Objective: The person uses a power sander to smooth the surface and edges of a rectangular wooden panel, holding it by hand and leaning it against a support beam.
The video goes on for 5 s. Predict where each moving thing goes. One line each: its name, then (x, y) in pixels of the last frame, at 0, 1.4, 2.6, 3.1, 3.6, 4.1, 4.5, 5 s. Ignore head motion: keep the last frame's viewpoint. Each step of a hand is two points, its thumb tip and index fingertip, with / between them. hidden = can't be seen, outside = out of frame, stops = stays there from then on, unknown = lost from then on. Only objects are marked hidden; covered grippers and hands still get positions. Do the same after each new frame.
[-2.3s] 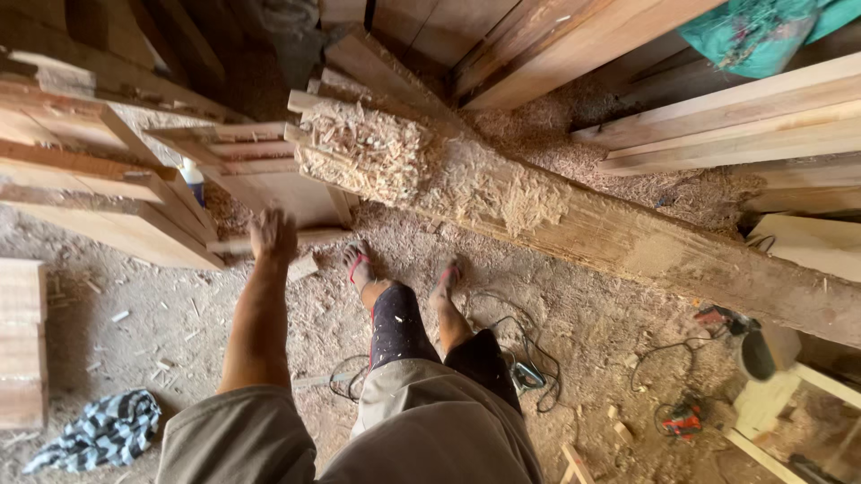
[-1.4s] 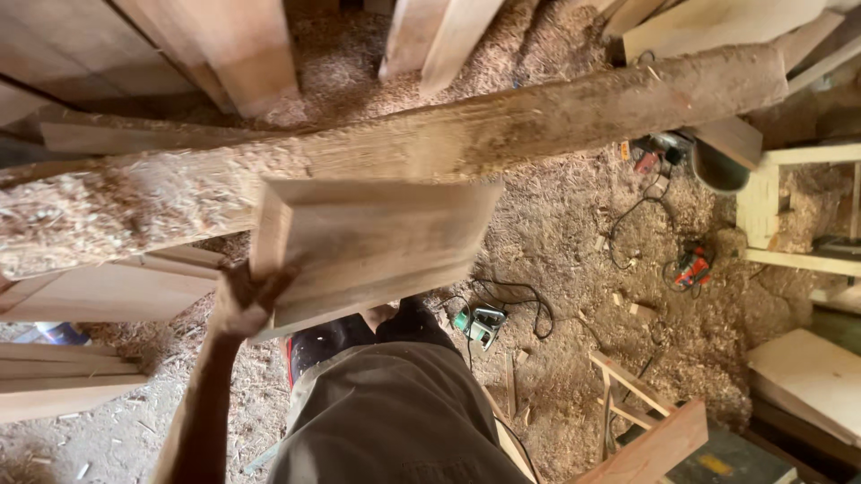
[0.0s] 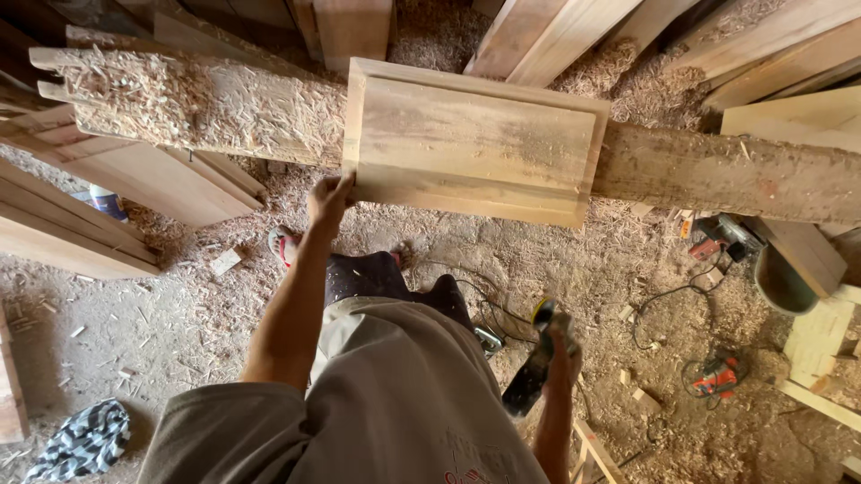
rectangular beveled wooden panel: (474, 142) (461, 140) (483, 142) (474, 140) (483, 140) (483, 142) (490, 139) (502, 143)
power sander with yellow disc: (541, 347) (457, 235) (479, 238) (568, 246) (571, 248) (511, 237) (463, 227) (406, 218)
left hand: (350, 174)/(347, 182) (341, 248)/(357, 237) (376, 158)/(358, 103) (354, 161)/(329, 107) (356, 162)/(334, 107) (361, 161)/(336, 108) (376, 156)/(353, 103) (398, 159)/(376, 106)
right hand: (553, 325)/(564, 335) (459, 225)/(482, 222) (464, 246)/(496, 225) (554, 250)/(582, 236) (556, 254)/(587, 238) (494, 251)/(526, 224) (447, 241)/(478, 212) (391, 236)/(420, 204)

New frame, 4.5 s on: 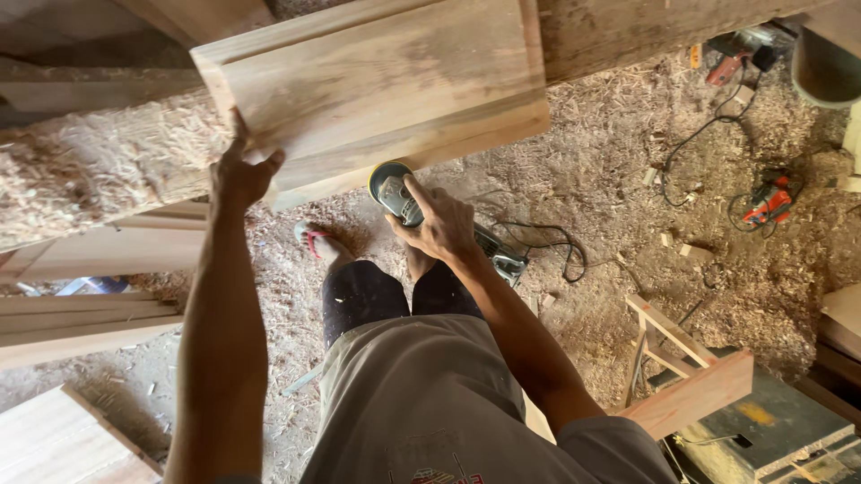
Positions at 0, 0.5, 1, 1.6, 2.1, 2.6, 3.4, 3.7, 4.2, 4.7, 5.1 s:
rectangular beveled wooden panel: (377, 89) (392, 88) (399, 89) (357, 123) (346, 82) (340, 104) (341, 110) (346, 113) (339, 119) (334, 124) (345, 124)
power sander with yellow disc: (400, 198) (333, 216) (288, 240) (538, 250) (558, 244) (409, 231) (416, 206) (454, 189) (369, 229) (354, 254) (367, 234)
left hand: (282, 155)/(225, 107) (306, 147)/(251, 99) (319, 140)/(263, 88) (326, 251)/(305, 252) (359, 179)/(398, 183) (328, 160)/(289, 123) (331, 160)/(289, 126) (336, 158)/(292, 125) stops
right hand: (389, 221)/(408, 175) (327, 240)/(340, 194) (272, 262)/(281, 217) (521, 257)/(552, 237) (544, 250)/(572, 226) (402, 250)/(419, 210) (409, 222)/(426, 185) (445, 201)/(463, 169) (367, 252)/(372, 206) (354, 276)/(352, 230) (366, 257)/(371, 213)

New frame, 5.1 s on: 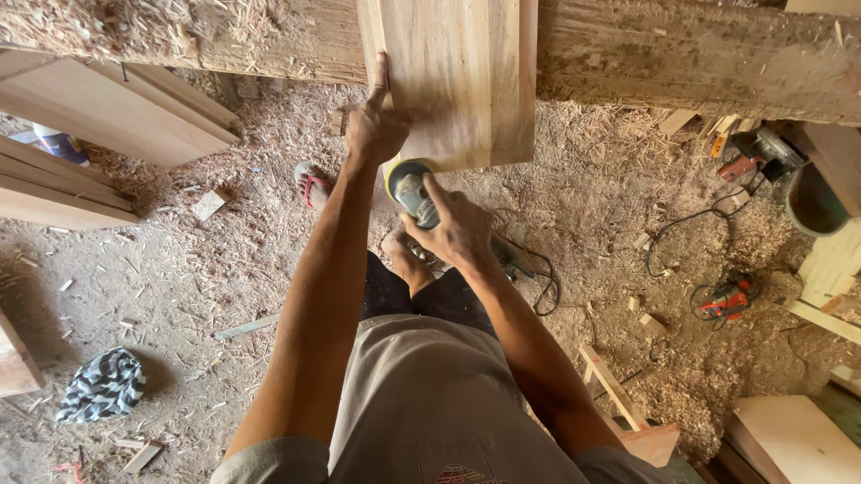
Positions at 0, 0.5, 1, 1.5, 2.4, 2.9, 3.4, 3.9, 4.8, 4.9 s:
rectangular beveled wooden panel: (451, 67) (454, 69) (435, 59) (429, 51) (427, 45) (437, 57) (449, 64) (462, 59) (437, 36) (444, 39)
power sander with yellow disc: (416, 196) (426, 195) (543, 190) (505, 184) (543, 189) (493, 183) (448, 185) (411, 198) (608, 297) (600, 284)
left hand: (406, 111)/(375, 50) (412, 109)/(374, 50) (399, 108)/(379, 62) (401, 106)/(377, 62) (402, 111)/(362, 55) (408, 104)/(375, 51) (414, 106)/(373, 55) (428, 101)/(395, 45) (410, 110)/(420, 112) (425, 130)/(431, 132)
right hand: (405, 220)/(428, 175) (415, 221)/(438, 176) (528, 201)/(561, 176) (488, 202)/(524, 169) (524, 199)/(559, 175) (477, 203)/(511, 166) (433, 211)/(461, 166) (402, 221)/(422, 177) (594, 298)/(620, 294) (587, 284)/(619, 279)

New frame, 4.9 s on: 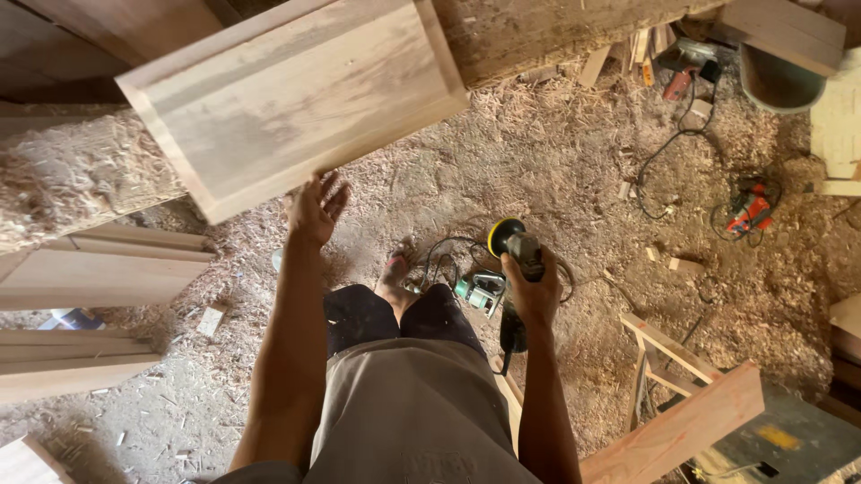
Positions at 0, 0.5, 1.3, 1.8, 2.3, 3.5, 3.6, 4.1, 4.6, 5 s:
rectangular beveled wooden panel: (296, 97) (311, 84) (307, 80) (302, 93) (295, 98) (325, 75) (324, 72) (325, 93) (266, 71) (265, 63)
power sander with yellow disc: (521, 254) (322, 225) (289, 198) (427, 142) (433, 142) (246, 217) (237, 219) (373, 226) (497, 210) (413, 200)
left hand: (313, 177)/(324, 176) (221, 160)/(168, 131) (222, 158)/(176, 121) (217, 155)/(165, 127) (211, 168)/(152, 140) (240, 150)/(187, 110) (239, 153)/(188, 111) (268, 201)/(238, 199) (315, 170)/(335, 171) (311, 174)/(209, 168)
right hand: (506, 259)/(539, 243) (312, 241)/(333, 203) (284, 220)/(295, 174) (419, 162)/(440, 120) (426, 158)/(445, 122) (245, 244)/(251, 194) (235, 247)/(240, 197) (366, 243)/(384, 215) (485, 223)/(509, 202) (405, 219)/(422, 182)

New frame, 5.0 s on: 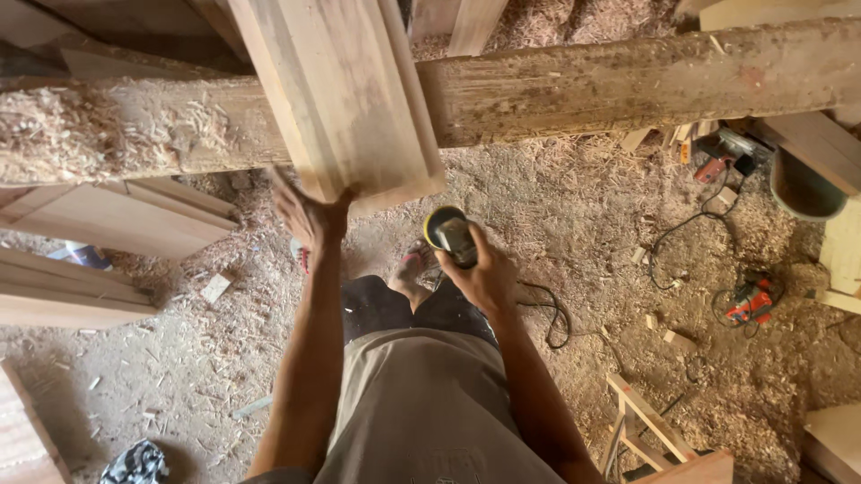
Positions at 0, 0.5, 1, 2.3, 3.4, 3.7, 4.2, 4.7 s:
rectangular beveled wooden panel: (343, 81) (351, 98) (351, 107) (365, 112) (353, 108) (351, 108) (362, 120) (368, 120)
power sander with yellow disc: (453, 238) (352, 234) (403, 214) (330, 258) (472, 210) (444, 221) (368, 229) (333, 252)
left hand: (358, 190)/(267, 168) (350, 178)/(296, 132) (351, 179)/(295, 132) (361, 180)/(306, 130) (350, 173)/(294, 128) (349, 178)/(297, 134) (351, 176)/(302, 135) (356, 174)/(305, 131)
right hand: (442, 254)/(465, 223) (344, 257)/(357, 211) (395, 231)/(415, 194) (328, 280)/(328, 237) (459, 226)/(486, 197) (431, 238)/(459, 202) (361, 251)/(375, 208) (330, 274)/(336, 229)

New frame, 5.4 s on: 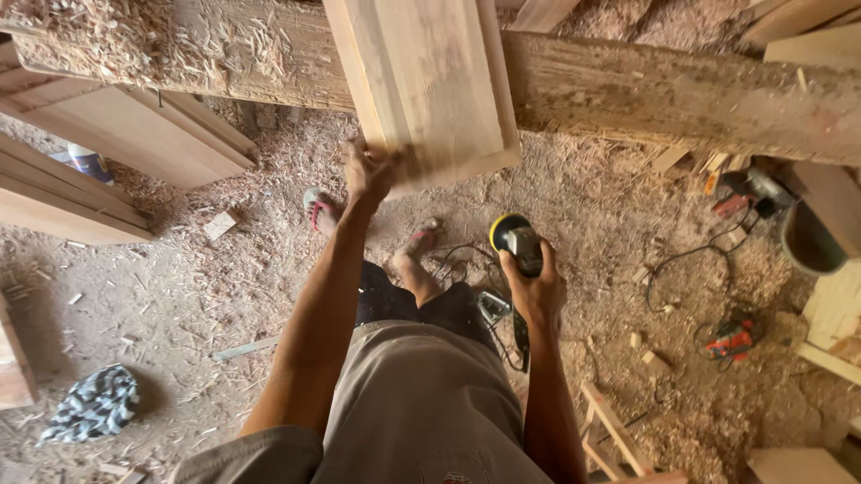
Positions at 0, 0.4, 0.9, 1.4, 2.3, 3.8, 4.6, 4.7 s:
rectangular beveled wooden panel: (420, 74) (380, 61) (451, 50) (471, 65) (467, 94) (476, 96) (472, 95) (462, 94)
power sander with yellow disc: (521, 247) (560, 268) (581, 262) (603, 292) (410, 208) (411, 202) (469, 206) (502, 211)
left hand: (401, 153)/(369, 142) (354, 151)/(363, 145) (512, 180)/(521, 104) (399, 127)/(358, 92) (427, 132)/(395, 71) (440, 129)/(412, 64) (436, 122)/(409, 56) (431, 118)/(404, 56)
right hand: (506, 255)/(536, 238) (550, 266)/(577, 260) (574, 258)/(605, 256) (597, 286)/(620, 285) (396, 227)/(424, 186) (399, 224)/(425, 184) (451, 224)/(487, 193) (484, 223)/(522, 198)

